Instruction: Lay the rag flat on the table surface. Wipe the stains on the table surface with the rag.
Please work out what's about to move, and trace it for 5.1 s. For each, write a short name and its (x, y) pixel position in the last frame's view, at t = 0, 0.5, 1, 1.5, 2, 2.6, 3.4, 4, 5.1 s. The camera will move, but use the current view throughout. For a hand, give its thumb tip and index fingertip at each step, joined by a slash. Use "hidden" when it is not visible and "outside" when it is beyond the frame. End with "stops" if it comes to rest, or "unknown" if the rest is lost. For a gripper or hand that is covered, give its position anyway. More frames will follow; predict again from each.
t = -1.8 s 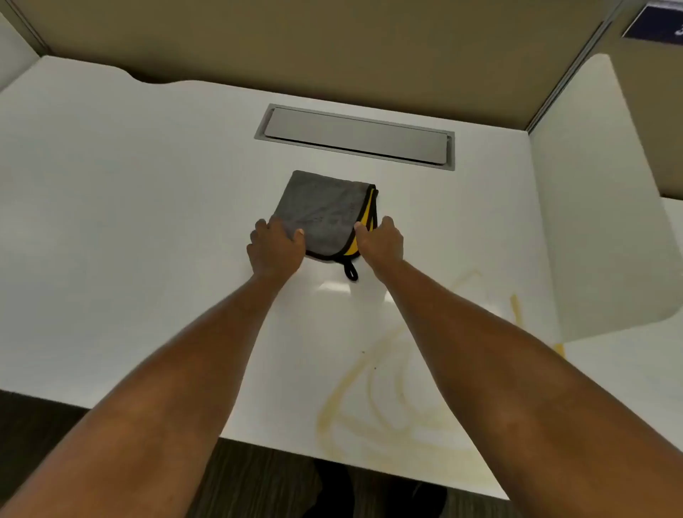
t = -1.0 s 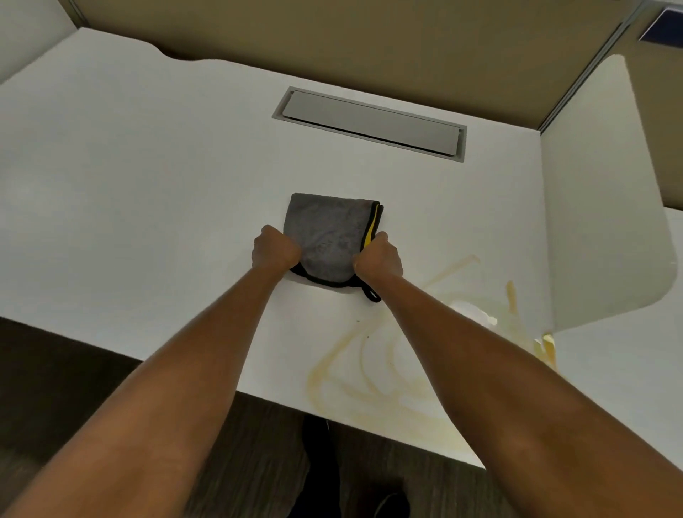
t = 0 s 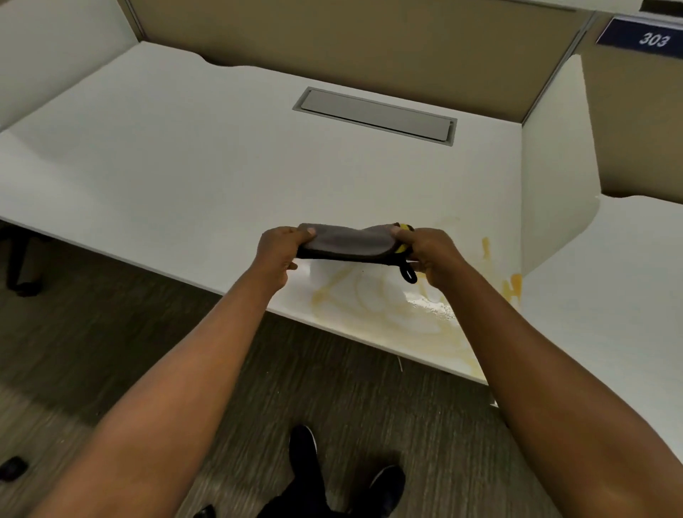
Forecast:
gray and yellow rag: (352, 242) (344, 265) (353, 226) (379, 250) (367, 297) (386, 314) (409, 220) (406, 268) (450, 260)
left hand: (311, 230)/(308, 242) (271, 258)/(261, 248) (261, 259)/(260, 248) (259, 260)/(260, 247) (260, 259)/(261, 247) (318, 270)/(317, 254) (324, 274)/(321, 256) stops
right hand: (392, 233)/(398, 247) (318, 283)/(320, 241) (319, 225)/(329, 204) (339, 251)/(357, 219) (345, 306)/(337, 274) (358, 321)/(356, 286) (379, 213)/(396, 195) (372, 253)/(403, 238) (423, 252)/(448, 237)

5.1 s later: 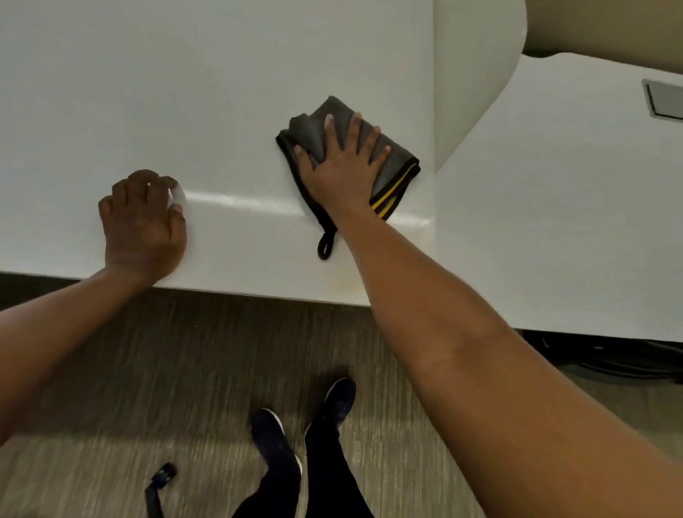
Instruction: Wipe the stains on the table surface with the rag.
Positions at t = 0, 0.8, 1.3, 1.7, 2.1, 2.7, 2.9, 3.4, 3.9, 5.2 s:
gray and yellow rag: (347, 162) (368, 200) (365, 271) (373, 166) (306, 120) (373, 130) (332, 147) (340, 281) (269, 266) (398, 288)
left hand: (171, 211)/(164, 187) (169, 211)/(163, 186) (171, 212)/(163, 189) (171, 211)/(165, 189) (171, 210)/(164, 186) (171, 211)/(164, 187) (171, 211)/(164, 187) (156, 210)/(154, 187) (11, 215)/(6, 201) (155, 217)/(141, 200)
right hand: (308, 157)/(341, 130) (323, 190)/(368, 163) (313, 253)/(376, 233) (321, 150)/(369, 124) (251, 121)/(289, 82) (328, 129)/(349, 96) (281, 147)/(312, 112) (304, 320)/(296, 247) (230, 305)/(225, 228) (359, 316)/(349, 260)

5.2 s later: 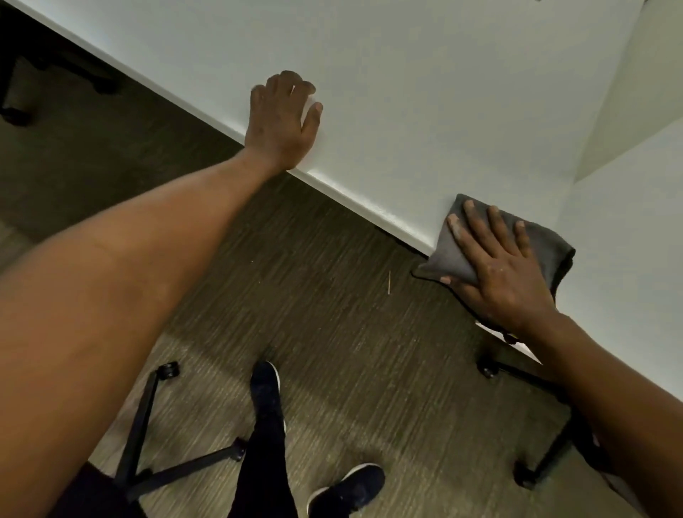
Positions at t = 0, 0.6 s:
gray and yellow rag: (498, 262) (360, 177)
right hand: (444, 273)/(457, 218) (307, 192)/(324, 132)

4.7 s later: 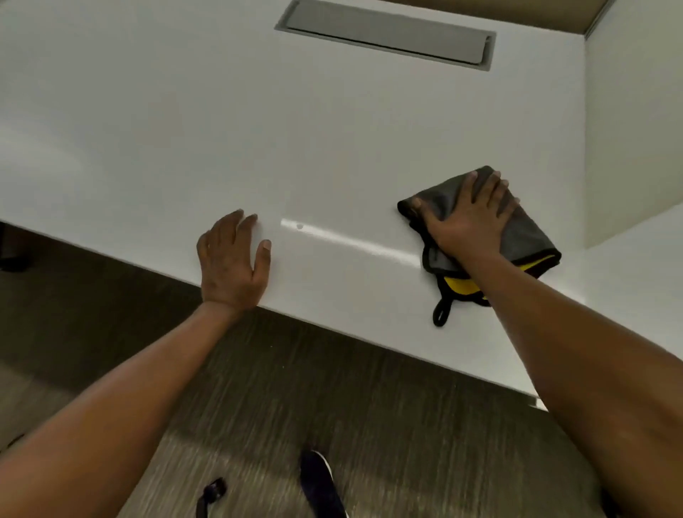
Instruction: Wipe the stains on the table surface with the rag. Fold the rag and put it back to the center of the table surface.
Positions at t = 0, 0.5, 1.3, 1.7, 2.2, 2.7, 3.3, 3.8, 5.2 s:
gray and yellow rag: (478, 235) (304, 228) (529, 377) (389, 362) (412, 302) (464, 218) (383, 144) (356, 116) (344, 117)
left hand: (263, 244)/(249, 222) (260, 239)/(233, 207) (268, 243)/(251, 227) (312, 296)/(308, 280) (442, 262)/(448, 237) (419, 145)/(423, 141) (363, 96)/(405, 129) (350, 84)/(351, 100) (356, 134)/(343, 105)
right hand: (418, 203)/(476, 178) (246, 237)/(256, 192) (499, 329)/(548, 316) (356, 332)/(370, 301) (505, 206)/(429, 219) (550, 184)/(509, 187) (383, 98)/(388, 74) (384, 104)/(394, 85) (345, 164)/(366, 134)

